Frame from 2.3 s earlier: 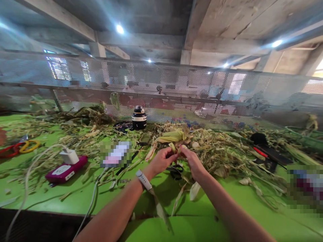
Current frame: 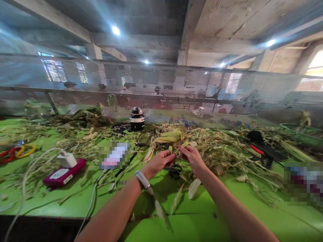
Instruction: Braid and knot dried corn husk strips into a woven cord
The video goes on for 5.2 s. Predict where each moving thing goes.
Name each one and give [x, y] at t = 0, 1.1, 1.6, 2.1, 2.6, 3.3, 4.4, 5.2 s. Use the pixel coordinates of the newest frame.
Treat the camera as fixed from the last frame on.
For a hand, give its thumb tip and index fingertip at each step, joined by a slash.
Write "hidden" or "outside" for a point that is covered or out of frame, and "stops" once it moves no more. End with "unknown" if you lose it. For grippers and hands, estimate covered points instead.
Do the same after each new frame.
braided corn husk strips: [177, 151] [168, 151] [166, 152] [169, 152] [173, 149] [175, 150] [169, 151] [175, 153]
left hand: [178, 155]/[174, 160] [171, 149]/[170, 152] [168, 146]/[166, 145] [169, 149]/[169, 150] [169, 150]/[171, 152] [176, 154]/[174, 153] [170, 152]/[168, 150] [174, 157]/[173, 149]
right hand: [179, 146]/[182, 154] [170, 155]/[174, 161] [167, 158]/[170, 162] [173, 154]/[172, 157] [176, 152]/[175, 155] [178, 148]/[180, 153] [171, 156]/[171, 159] [177, 154]/[177, 156]

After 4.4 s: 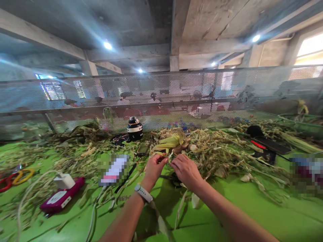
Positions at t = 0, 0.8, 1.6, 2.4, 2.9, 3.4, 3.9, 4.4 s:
braided corn husk strips: [169, 159] [175, 160] [171, 155] [168, 160] [175, 157] [171, 154] [171, 157] [172, 160]
left hand: [169, 159]/[168, 158] [174, 165]/[172, 156] [170, 156]/[169, 155] [169, 157]/[168, 156] [175, 161]/[173, 160] [168, 156]/[165, 157] [172, 160]/[169, 159] [174, 160]/[167, 158]
right hand: [171, 164]/[172, 167] [177, 161]/[177, 163] unknown

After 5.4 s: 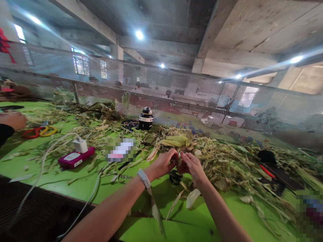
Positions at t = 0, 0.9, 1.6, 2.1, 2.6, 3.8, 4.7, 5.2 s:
braided corn husk strips: [180, 159] [185, 166] [183, 160] [183, 160] [176, 153] [173, 157] [181, 160] [181, 165]
left hand: [175, 164]/[177, 161] [187, 183]/[186, 184] [186, 166]/[182, 168] [187, 168]/[182, 171] [179, 156]/[175, 157] [178, 152]/[177, 153] [186, 167]/[178, 172] [188, 171]/[179, 175]
right hand: [181, 154]/[181, 159] [185, 153]/[185, 154] [195, 147]/[192, 153] [187, 150]/[187, 156] [181, 154]/[184, 164] [170, 171]/[172, 175] [185, 152]/[180, 155] [177, 158]/[174, 159]

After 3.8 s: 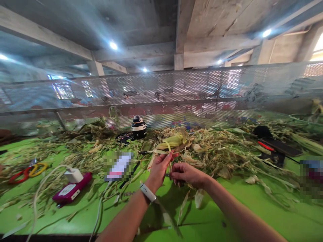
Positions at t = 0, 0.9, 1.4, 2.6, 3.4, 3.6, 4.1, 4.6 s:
braided corn husk strips: [171, 160] [180, 160] [180, 165] [180, 156] [177, 157] [178, 157] [175, 157] [174, 156]
left hand: [174, 154]/[174, 155] [185, 166]/[180, 173] [188, 169]/[181, 176] [182, 162]/[186, 168] [177, 158]/[181, 164] [180, 161]/[181, 165] [175, 156]/[176, 159] [174, 155]/[174, 156]
right hand: [170, 175]/[174, 178] [181, 151]/[178, 156] [176, 159]/[173, 161] [179, 154]/[184, 160] [181, 152]/[183, 157] [181, 151]/[185, 156] [176, 162]/[175, 163] [175, 160]/[173, 161]

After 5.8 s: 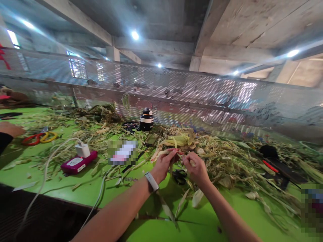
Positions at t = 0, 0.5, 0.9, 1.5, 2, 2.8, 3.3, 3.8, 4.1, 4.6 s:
braided corn husk strips: [178, 152] [176, 153] [172, 153] [181, 154] [177, 153] [184, 155] [183, 156] [178, 152] [174, 153] [176, 154]
left hand: [177, 150]/[177, 150] [175, 150]/[175, 146] [173, 149]/[171, 145] [177, 160]/[177, 156] [177, 153]/[175, 150] [185, 158]/[183, 156] [184, 157]/[181, 157] [177, 150]/[174, 151] [173, 149]/[172, 150] [174, 152]/[175, 154]
right hand: [184, 156]/[186, 164] [178, 160]/[177, 166] [173, 164]/[175, 173] [185, 157]/[184, 157] [181, 158]/[181, 162] [185, 156]/[185, 160] [184, 157]/[184, 160] [180, 156]/[182, 155] [180, 159]/[179, 150] [181, 159]/[179, 161]

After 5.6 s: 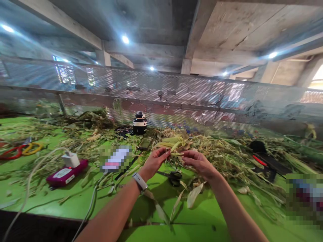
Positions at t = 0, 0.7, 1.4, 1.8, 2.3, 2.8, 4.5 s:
braided corn husk strips: [174, 153] [174, 156] [174, 161] [175, 161] [176, 161] [176, 161] [180, 167]
left hand: [171, 153]/[171, 153] [174, 156]/[171, 157] [175, 159]/[168, 156] [177, 161]/[170, 157] [178, 163]/[172, 160] [177, 163]/[172, 162] [182, 180]/[176, 182]
right hand: [183, 159]/[180, 155] [181, 163]/[178, 151] [174, 163]/[178, 169] [175, 161]/[181, 167] [176, 161]/[181, 166] [175, 164]/[179, 167] [179, 158]/[179, 161]

